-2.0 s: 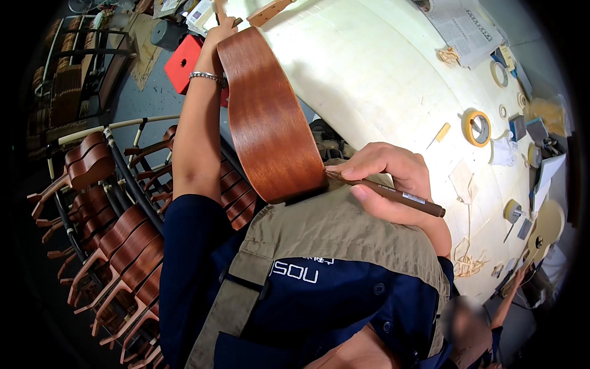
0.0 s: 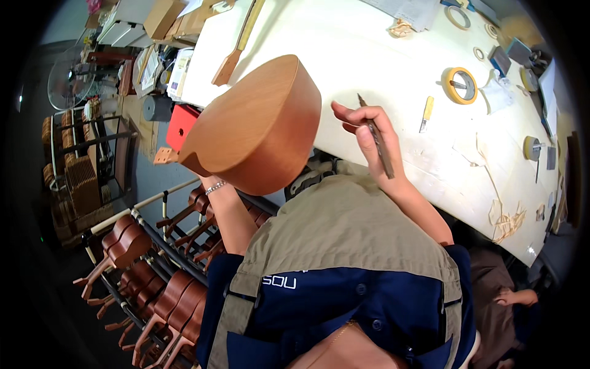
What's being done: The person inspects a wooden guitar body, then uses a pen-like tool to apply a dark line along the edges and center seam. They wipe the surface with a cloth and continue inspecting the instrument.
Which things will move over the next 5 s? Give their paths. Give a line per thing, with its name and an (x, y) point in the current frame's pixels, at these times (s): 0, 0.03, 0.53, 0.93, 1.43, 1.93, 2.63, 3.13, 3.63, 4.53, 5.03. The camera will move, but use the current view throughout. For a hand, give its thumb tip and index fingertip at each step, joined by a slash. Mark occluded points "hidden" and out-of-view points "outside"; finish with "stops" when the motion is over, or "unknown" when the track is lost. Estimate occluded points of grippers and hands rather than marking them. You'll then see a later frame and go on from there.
wooden ukulele: (251, 127) (255, 123) (258, 133) (250, 186) (253, 192) (253, 194) (252, 190) stops
brown marker pen: (376, 138) (375, 135) (373, 138) (377, 162) (369, 184) (372, 183) (371, 176) stops
left hand: (216, 128)/(216, 132) (217, 127)/(217, 132) (197, 128)/(205, 131) (181, 142)/(189, 142) (184, 145)/(192, 145) (190, 151)/(199, 150) (198, 167)/(207, 166) (205, 181)/(213, 180) (204, 183)/(213, 180) (192, 160)/(201, 157) (190, 153)/(199, 149)
right hand: (359, 125)/(351, 119) (356, 122)/(349, 115) (349, 147)/(348, 132) (359, 176)/(339, 156) (338, 199)/(327, 182) (333, 204)/(326, 193) (333, 197)/(324, 190) (333, 197)/(324, 189) (337, 197)/(327, 187) (335, 195)/(326, 184) (335, 192)/(325, 182)

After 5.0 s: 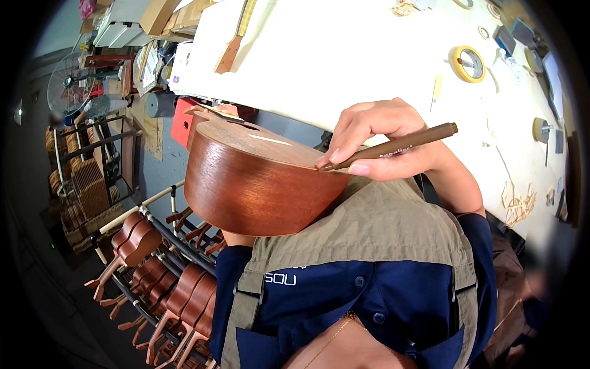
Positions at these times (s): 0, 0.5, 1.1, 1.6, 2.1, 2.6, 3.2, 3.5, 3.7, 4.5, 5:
wooden ukulele: (261, 177) (260, 178) (261, 166) (260, 112) (280, 105) (284, 107) (296, 94) (308, 99) (308, 101) stops
brown marker pen: (392, 148) (391, 145) (411, 125) (386, 134) (397, 121) (404, 122) (448, 155) (432, 174) (431, 174) stops
left hand: (195, 144)/(204, 140) (189, 140)/(198, 135) (182, 135)/(190, 128) (171, 135)/(178, 131) (160, 125)/(179, 139) (150, 117)/(167, 113) outside outside outside/(199, 5) outside/(201, 3) outside/(200, 1)
right hand: (351, 170)/(340, 160) (350, 170)/(338, 160) (381, 121)/(355, 115) (349, 140)/(371, 121) (371, 111)/(386, 107) (387, 112)/(396, 109) (422, 148)/(421, 132) (408, 171)/(404, 154) (407, 173)/(403, 154) (396, 173)/(393, 164) (395, 170)/(393, 160)

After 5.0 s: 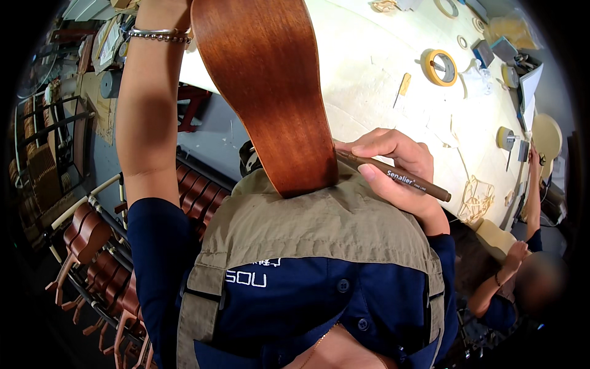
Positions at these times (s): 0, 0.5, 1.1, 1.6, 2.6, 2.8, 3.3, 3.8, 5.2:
wooden ukulele: (271, 88) (270, 89) (253, 79) (269, 40) (287, 65) (292, 65) (299, 63) (305, 61) (297, 69)
brown marker pen: (395, 174) (395, 175) (429, 158) (425, 139) (429, 138) (428, 139) (427, 137) (424, 123) (400, 109)
brown pen cap: hidden hidden hidden hidden (160, 102) (174, 97) (197, 95) (201, 88) hidden
right hand: (360, 167)/(358, 156) (358, 169)/(357, 158) (410, 143)/(405, 131) (414, 116)/(408, 105) (423, 115)/(421, 105) (422, 116)/(419, 105) (421, 114)/(424, 112) (421, 112)/(418, 96) (362, 82)/(373, 61)

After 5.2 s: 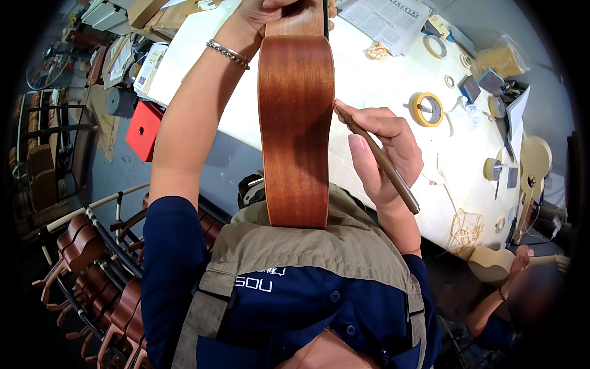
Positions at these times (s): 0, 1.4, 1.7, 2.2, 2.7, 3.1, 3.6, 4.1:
brown marker pen: (378, 158) (374, 164) (376, 160) (375, 170) stops
left hand: outside outside outside/(263, 0) stops
right hand: (348, 136)/(357, 119) (347, 141)/(357, 128) (350, 135)/(360, 120) (349, 146)/(355, 132) (349, 149)/(354, 138) (350, 147)/(356, 133) (348, 154)/(354, 141) (349, 154)/(354, 141)

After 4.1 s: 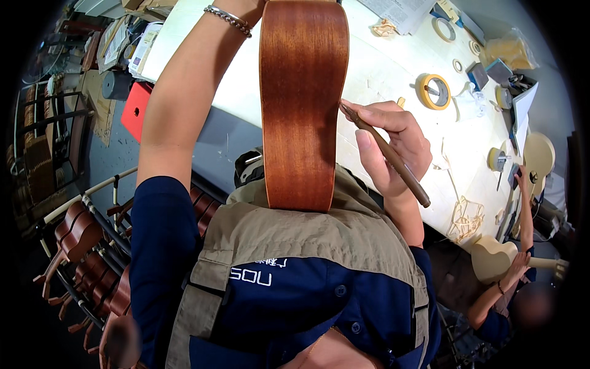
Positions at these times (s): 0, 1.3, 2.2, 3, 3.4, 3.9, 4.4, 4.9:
wooden ukulele: (301, 100) (293, 80) (330, 57) (346, 61) (275, 54) (267, 78) (277, 72) (298, 71)
brown marker pen: (386, 154) (428, 174) (442, 99) (447, 124) (428, 117) (420, 119) stops
brown pen cap: hidden hidden (317, 50) (418, 69) (427, 99) (430, 116) stops
left hand: outside outside (310, 6)/(295, 56) (311, 28)/(318, 14) (181, 4)/(185, 2) (150, 81)/(166, 71) (154, 83)/(172, 74) (164, 71)/(177, 61)
right hand: (356, 131)/(363, 117) (400, 149)/(405, 132) (436, 90)/(392, 91) (439, 111)/(408, 101) (409, 120)/(422, 106) (376, 104)/(339, 96) (385, 100)/(347, 91) (401, 111)/(367, 94)

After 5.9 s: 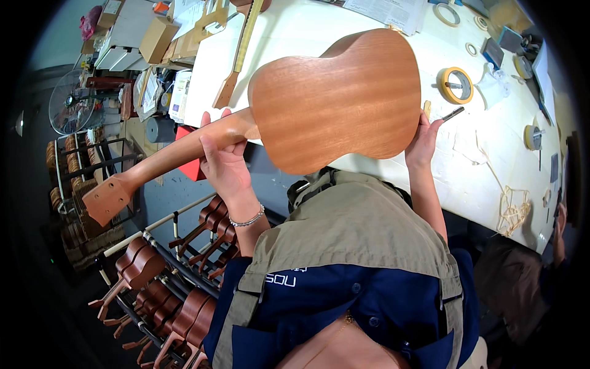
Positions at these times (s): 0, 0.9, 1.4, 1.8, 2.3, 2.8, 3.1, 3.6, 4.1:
wooden ukulele: (327, 106) (327, 116) (331, 111) (251, 94) (307, 70) (339, 84) (342, 88) stops
brown marker pen: (448, 117) (448, 117) (448, 117) (448, 117) (467, 120) (453, 123) (412, 131) (433, 105) (375, 77)
brown pen cap: (457, 112) (457, 112) (457, 112) (457, 112) (444, 112) (429, 113) (392, 154) (343, 153) (378, 184)
left hand: (201, 138)/(206, 116) (222, 142)/(231, 128) (214, 133)/(219, 118) (222, 14)/outside (382, 144)/(391, 144) (393, 164)/(399, 156) (390, 165)/(380, 149) (354, 164)/(340, 159) (379, 192)/(375, 181)
right hand: (443, 120)/(409, 102) (443, 127)/(410, 110) (438, 125)/(407, 111) (451, 128)/(449, 123) (457, 119)/(457, 115) (459, 119)/(444, 125) (414, 141)/(407, 156) (454, 125)/(447, 135) (397, 95)/(392, 92)

